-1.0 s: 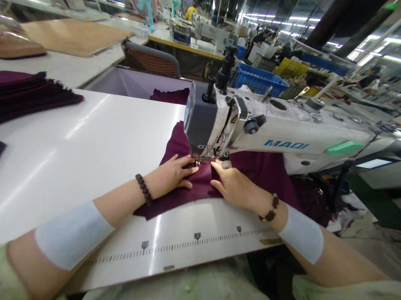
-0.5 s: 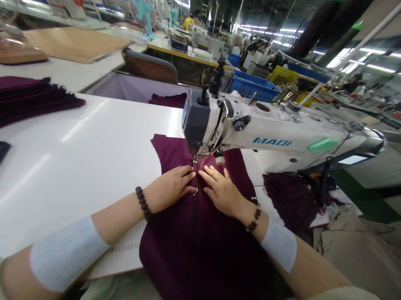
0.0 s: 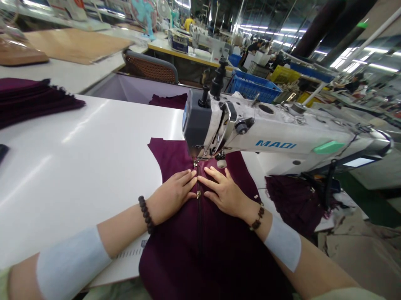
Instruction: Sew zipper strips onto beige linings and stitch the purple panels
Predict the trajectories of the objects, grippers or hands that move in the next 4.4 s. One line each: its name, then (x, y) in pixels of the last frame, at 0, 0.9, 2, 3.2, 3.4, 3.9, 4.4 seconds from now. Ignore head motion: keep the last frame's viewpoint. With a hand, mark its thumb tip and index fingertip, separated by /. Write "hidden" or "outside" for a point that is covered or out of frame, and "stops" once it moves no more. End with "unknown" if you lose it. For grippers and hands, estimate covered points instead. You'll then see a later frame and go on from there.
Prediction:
purple fabric panel with zipper: (202, 217) (205, 221) (230, 201) (215, 215) (209, 219) (208, 223) (209, 227)
left hand: (196, 194)/(198, 179) (188, 212)/(194, 204) (204, 250)/(208, 236) (202, 211)/(198, 216) (194, 243)/(201, 213) (198, 255)/(200, 213) (198, 253)/(200, 213)
right hand: (206, 193)/(198, 178) (205, 189)/(197, 193) (240, 261)/(230, 232) outside/(207, 259) (227, 274)/(209, 261) (212, 208)/(201, 193) (207, 203)/(200, 187)

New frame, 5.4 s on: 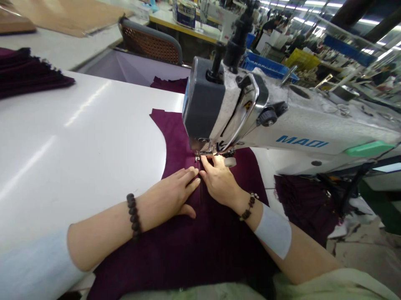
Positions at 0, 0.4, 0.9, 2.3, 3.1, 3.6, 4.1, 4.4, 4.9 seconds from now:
purple fabric panel with zipper: (206, 212) (203, 210) (202, 201) (204, 172) (205, 170) (209, 190) (207, 191) (203, 193) (206, 188)
left hand: (193, 214)/(198, 180) (194, 231)/(199, 201) (194, 223)/(199, 199) (195, 177)/(200, 167) (191, 173)/(198, 166) (200, 183)/(196, 166) (202, 192)/(195, 164) (201, 192)/(196, 164) (201, 187)/(195, 162)
right hand: (203, 170)/(200, 155) (209, 206)/(201, 187) (210, 198)/(201, 182) (207, 163)/(205, 164) (212, 163)/(211, 160) (208, 191)/(209, 173) (204, 177)/(202, 161) (203, 178)/(201, 161) (201, 174)/(201, 158)

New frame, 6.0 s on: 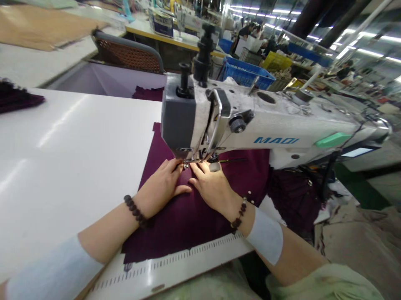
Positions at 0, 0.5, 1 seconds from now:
right hand: (189, 179)/(190, 163) (197, 177)/(196, 164) (246, 166)/(246, 158)

